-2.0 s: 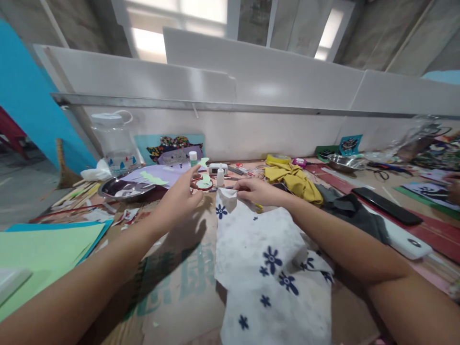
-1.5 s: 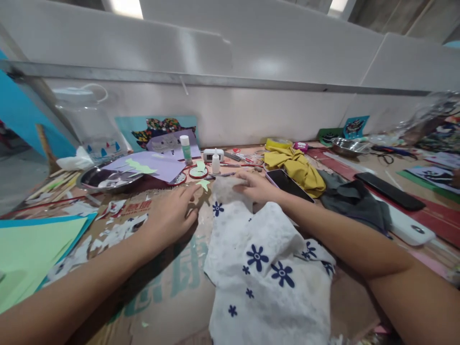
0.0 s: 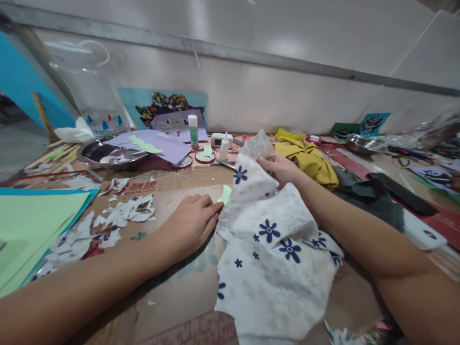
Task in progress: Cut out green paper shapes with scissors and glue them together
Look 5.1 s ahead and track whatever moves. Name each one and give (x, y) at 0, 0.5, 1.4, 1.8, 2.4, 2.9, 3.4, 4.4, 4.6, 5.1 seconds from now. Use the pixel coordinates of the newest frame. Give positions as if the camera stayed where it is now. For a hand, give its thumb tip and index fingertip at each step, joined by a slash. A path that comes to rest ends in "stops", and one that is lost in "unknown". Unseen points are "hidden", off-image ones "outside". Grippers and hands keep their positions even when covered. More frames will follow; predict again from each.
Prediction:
white fabric with navy flowers: (273, 240) (272, 239) (256, 239) (255, 245) (257, 245) (261, 254) (256, 264) (270, 249) (271, 245) (271, 238)
left hand: (218, 214)/(222, 212) (229, 225)/(221, 219) (220, 211)/(210, 227) (219, 211)/(209, 223) (218, 226)/(219, 214) (220, 230)/(213, 228) (216, 230)/(220, 197) (222, 235)/(226, 196) (224, 243)/(233, 203) (227, 281)/(242, 226)
right hand: (253, 159)/(254, 166) (247, 160)/(247, 163) (235, 192)/(228, 194) (227, 234)/(223, 193) (229, 234)/(227, 189) (238, 253)/(218, 216) (268, 289)/(233, 249) (247, 237)/(230, 202) (245, 226)/(228, 203) (229, 212)/(215, 192)

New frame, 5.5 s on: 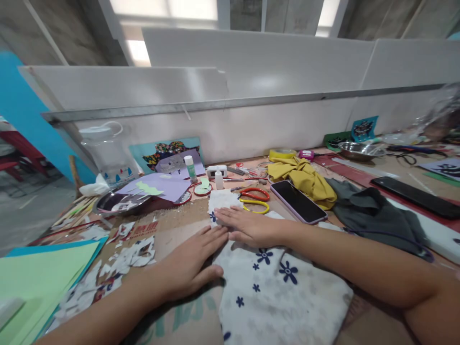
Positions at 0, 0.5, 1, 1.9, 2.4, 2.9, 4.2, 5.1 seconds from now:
white fabric with navy flowers: (272, 272) (272, 277) (267, 279) (266, 260) (261, 248) (263, 249) (267, 279) (262, 242)
left hand: (224, 276)/(233, 238) (216, 232)/(225, 220) (212, 230)/(224, 218) (222, 249)/(235, 234) (221, 247)/(233, 233) (214, 229)/(219, 213) (215, 229)/(222, 215) (219, 241)/(229, 222)
right hand: (226, 241)/(214, 218) (232, 274)/(214, 233) (247, 335)/(209, 266) outside/(213, 284) (257, 334)/(212, 286) (265, 339)/(214, 286) (240, 299)/(214, 245) (262, 325)/(218, 264)

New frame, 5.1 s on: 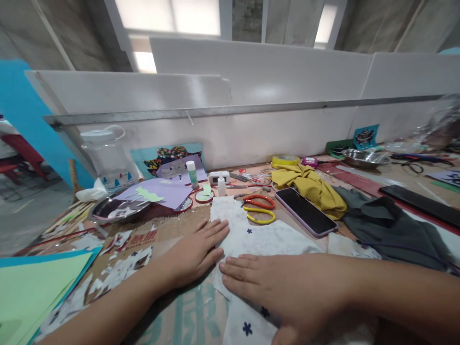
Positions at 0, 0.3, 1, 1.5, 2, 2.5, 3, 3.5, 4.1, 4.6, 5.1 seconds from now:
white fabric with navy flowers: (270, 255) (270, 254) (268, 253) (271, 293) (277, 298) (285, 292) (282, 288) (283, 289) (281, 297) (275, 264) (279, 299)
left hand: (222, 252)/(233, 231) (214, 235)/(220, 220) (218, 244)/(225, 223) (214, 250)/(224, 223) (207, 232)/(217, 223) (209, 240)/(213, 236) (224, 239)/(222, 236) (216, 233)/(219, 235) (194, 210)/(194, 217) (220, 243)/(226, 236) (219, 244)/(225, 236)
right hand: outside/(221, 280) outside/(219, 280) (272, 341)/(220, 284) (232, 299)/(219, 251) (232, 277)/(234, 278) (241, 237)/(246, 236) (239, 238)/(244, 238) unknown

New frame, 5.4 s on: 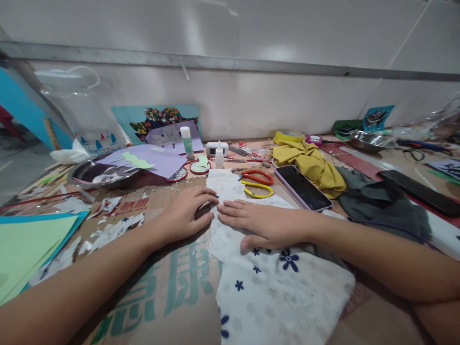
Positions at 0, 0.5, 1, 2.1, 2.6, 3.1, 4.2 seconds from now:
left hand: (212, 213)/(219, 205) (212, 212)/(218, 205) (214, 215)/(228, 207) (206, 199)/(204, 203) (211, 204)/(203, 206) (207, 202)/(207, 204) (205, 206)/(210, 211)
right hand: (238, 254)/(217, 218) (245, 293)/(210, 251) (238, 277)/(215, 224) (238, 278)/(215, 225) (238, 279)/(215, 224) (238, 277)/(214, 225) (236, 275)/(215, 223)

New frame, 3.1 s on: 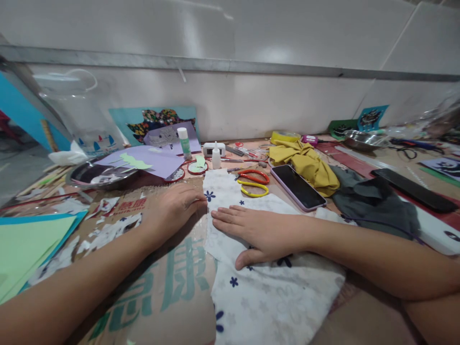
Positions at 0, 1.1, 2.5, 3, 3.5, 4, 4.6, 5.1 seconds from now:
left hand: (204, 201)/(204, 203) (202, 206)/(207, 211) (200, 193)/(199, 199) (207, 204)/(207, 205) (211, 211)/(213, 211) (210, 207)/(216, 206) stops
right hand: (234, 274)/(211, 223) (231, 271)/(212, 221) (228, 258)/(216, 211) (227, 257)/(216, 213) (245, 314)/(211, 253) (232, 271)/(214, 219) (234, 297)/(206, 244) (240, 302)/(213, 235)

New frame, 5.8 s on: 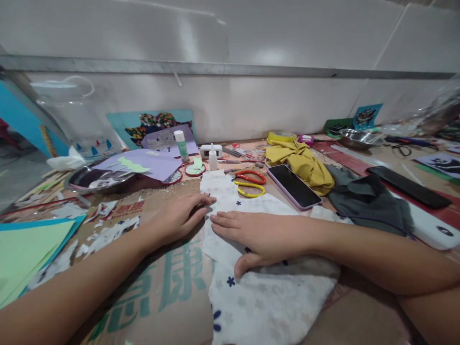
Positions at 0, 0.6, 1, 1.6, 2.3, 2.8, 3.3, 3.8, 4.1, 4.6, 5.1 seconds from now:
left hand: (207, 210)/(212, 207) (208, 210)/(212, 209) (208, 210)/(212, 208) (208, 213)/(214, 205) (209, 214)/(216, 198) (205, 206)/(210, 193) (210, 215)/(215, 198) (212, 221)/(219, 204) (207, 208)/(205, 195) (201, 203)/(201, 205) (199, 208)/(199, 211)
right hand: (233, 282)/(210, 229) (226, 265)/(211, 218) (237, 301)/(207, 248) (229, 267)/(213, 216) (229, 271)/(216, 226) stops

